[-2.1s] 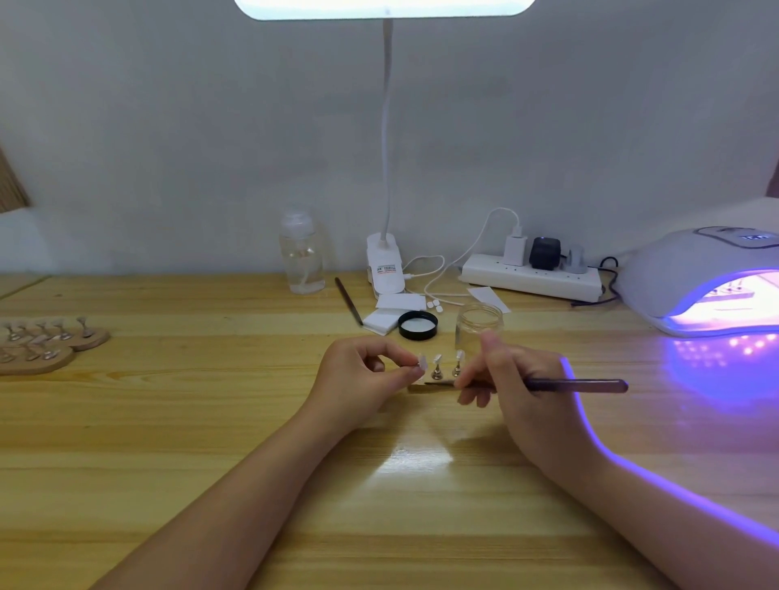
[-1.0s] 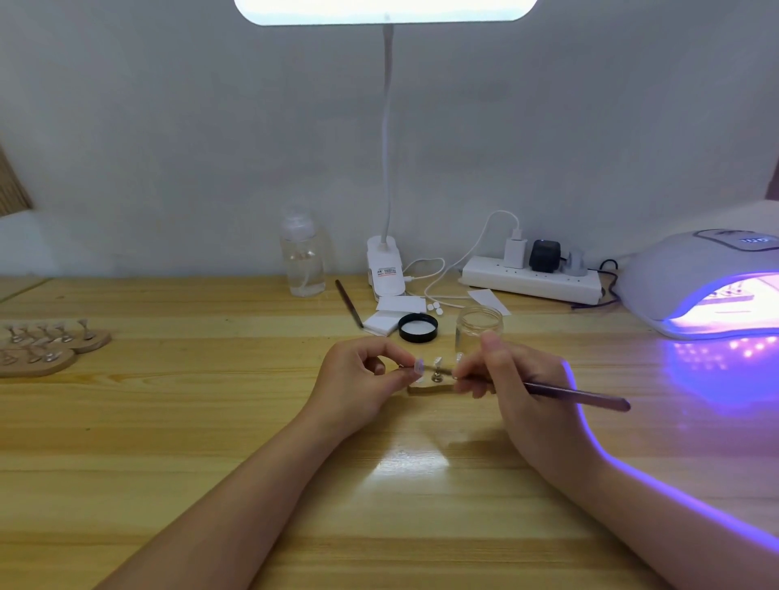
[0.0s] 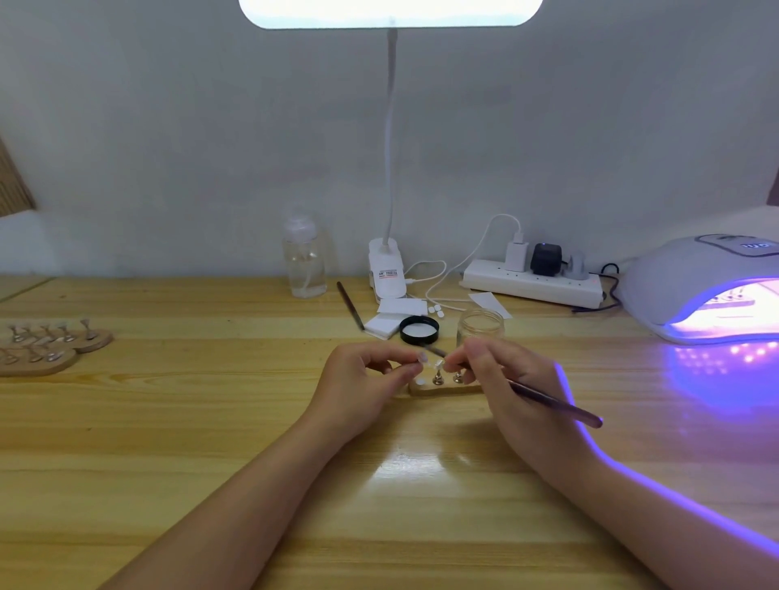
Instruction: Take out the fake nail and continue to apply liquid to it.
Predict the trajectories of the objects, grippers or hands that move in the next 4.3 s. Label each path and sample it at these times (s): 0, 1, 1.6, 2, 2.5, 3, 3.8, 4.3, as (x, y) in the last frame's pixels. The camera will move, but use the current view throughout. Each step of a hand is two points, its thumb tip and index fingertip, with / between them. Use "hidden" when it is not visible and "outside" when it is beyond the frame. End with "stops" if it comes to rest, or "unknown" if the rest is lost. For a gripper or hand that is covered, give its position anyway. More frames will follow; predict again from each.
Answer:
purple-handled nail brush: (517, 387) (547, 377) (574, 283) (503, 288) (563, 265) (563, 335) (541, 388) (541, 388)
wooden nail holder strip: (450, 387) (450, 387) (468, 382) (466, 382) (450, 379) stops
fake nail on metal stand: (421, 359) (420, 364) (421, 365) (420, 364) (404, 362) stops
fake nail on metal stand: (438, 372) (438, 372) (440, 369) (437, 367) (422, 365) (424, 368) (434, 355) (435, 354)
left hand: (423, 366)/(430, 358) (432, 373)/(431, 368) (449, 382)/(438, 349) (452, 379)/(446, 371) (436, 377)/(428, 368) (440, 370)/(429, 370) (439, 358)/(440, 341) (438, 357)/(442, 343)
right hand: (464, 332)/(444, 367) (505, 312)/(473, 358) (511, 262)/(531, 285) (457, 282)/(496, 303) (522, 247)/(544, 285) (524, 280)/(501, 311) (497, 334)/(463, 369) (492, 333)/(464, 367)

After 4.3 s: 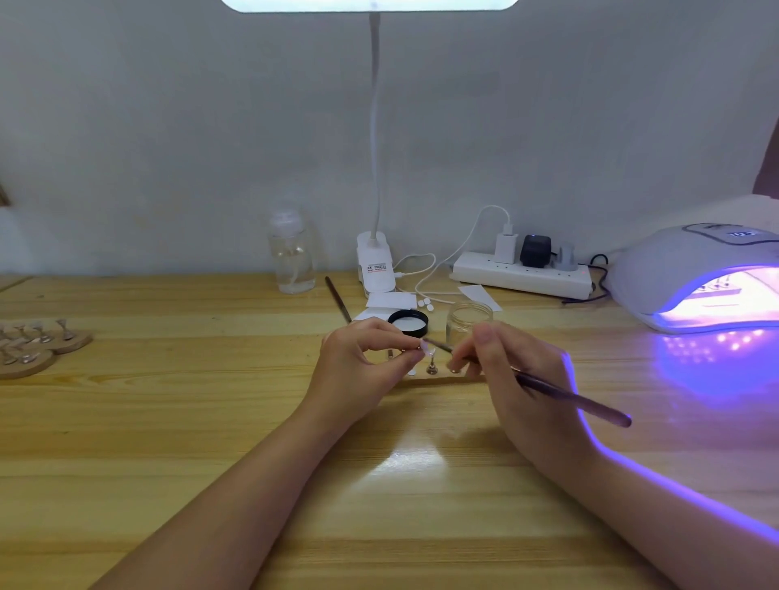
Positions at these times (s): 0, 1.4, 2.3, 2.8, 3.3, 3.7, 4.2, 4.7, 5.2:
purple-handled nail brush: (529, 381) (525, 381) (527, 385) (511, 387) (517, 385) (522, 384) stops
left hand: (426, 351)/(430, 337) (425, 352)/(429, 340) (425, 350)/(419, 349) stops
right hand: (479, 325)/(451, 361) (471, 327)/(450, 368) (467, 337)/(448, 374) (462, 337)/(442, 371) (469, 333)/(440, 367) (474, 333)/(446, 376) (472, 332)/(443, 371) (472, 327)/(445, 367) (477, 329)/(446, 364)

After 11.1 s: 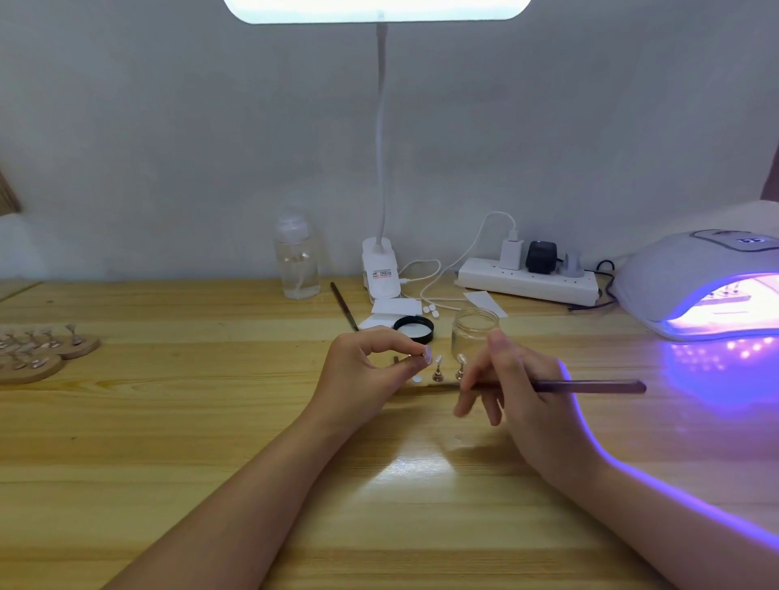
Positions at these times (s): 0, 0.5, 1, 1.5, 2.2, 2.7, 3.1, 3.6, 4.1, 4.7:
right hand: (489, 333)/(456, 382) (489, 334)/(456, 381) (491, 335)/(456, 372) (494, 335)/(458, 379) (489, 335)/(452, 374) (491, 335)/(453, 376) (491, 336)/(457, 389) (472, 336)/(452, 383) (489, 335)/(454, 375) (487, 337)/(453, 376)

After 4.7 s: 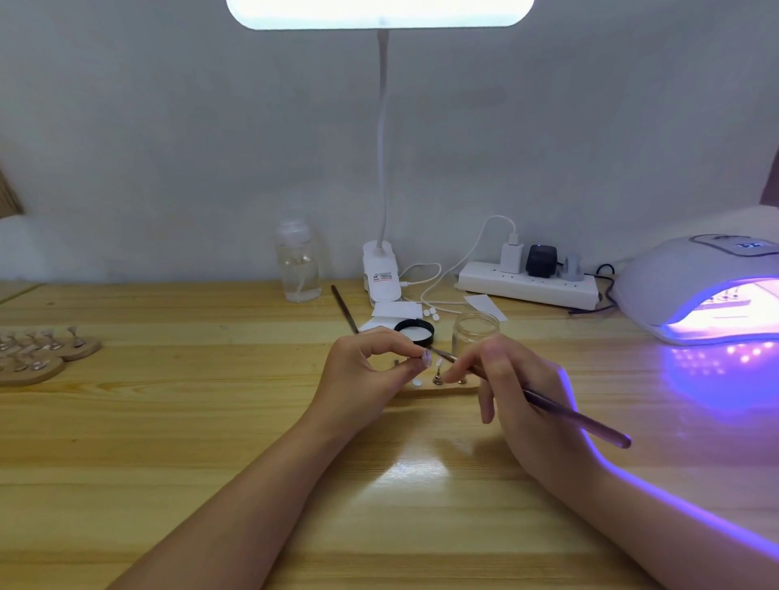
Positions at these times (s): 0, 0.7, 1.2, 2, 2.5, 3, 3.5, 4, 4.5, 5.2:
purple-handled nail brush: (531, 397) (534, 401) (525, 396) (529, 397) (527, 401) (522, 397) (528, 394) (534, 394) (550, 378) (548, 376)
left hand: (431, 363)/(431, 354) (430, 358)/(419, 358) (428, 357)/(422, 357) (426, 358)/(423, 358) (427, 358)/(423, 356) (428, 359)/(424, 356) (429, 358)/(423, 358) (431, 356)/(425, 357) (432, 359)/(428, 358) (436, 372)/(423, 323)
right hand: (488, 342)/(454, 380) (483, 348)/(452, 397) (480, 343)/(449, 383) (482, 342)/(452, 376) (476, 351)/(450, 396) (463, 346)/(443, 383) (479, 342)/(449, 373) (485, 342)/(455, 389) (509, 322)/(474, 365) (511, 323)/(476, 365)

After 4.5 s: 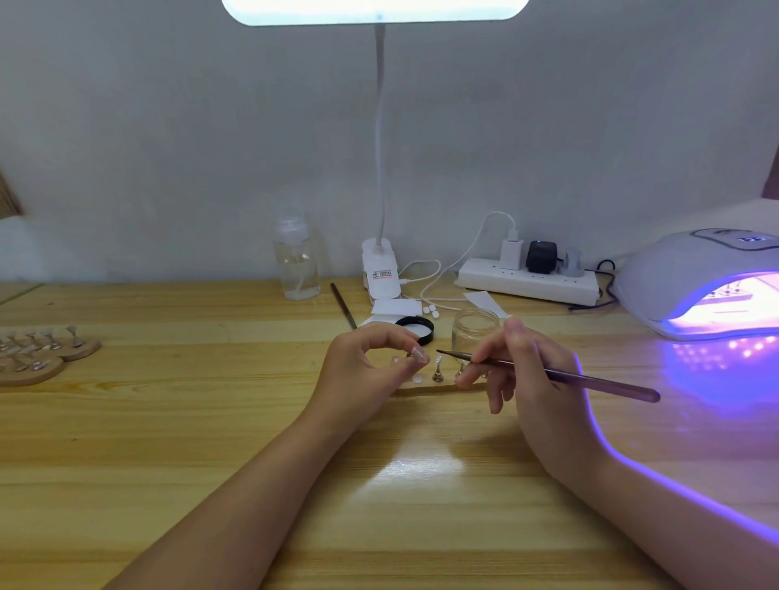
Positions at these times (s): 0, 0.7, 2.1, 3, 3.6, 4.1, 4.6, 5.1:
purple-handled nail brush: (549, 373) (547, 371) (499, 417) (516, 413) (509, 398) (524, 394) (572, 361) (591, 338)
left hand: (431, 356)/(427, 355) (435, 369)/(421, 320) (423, 384)/(433, 355) (421, 373)/(427, 343) (425, 379)/(430, 365) (423, 381)/(429, 365) (429, 388)/(424, 356) (442, 371)/(436, 343)
right hand: (507, 318)/(473, 361) (510, 318)/(475, 361) (430, 377)/(424, 389) (455, 359)/(430, 404) (465, 348)/(437, 384) (478, 344)/(448, 399) (538, 305)/(495, 338) (535, 286)/(517, 317)

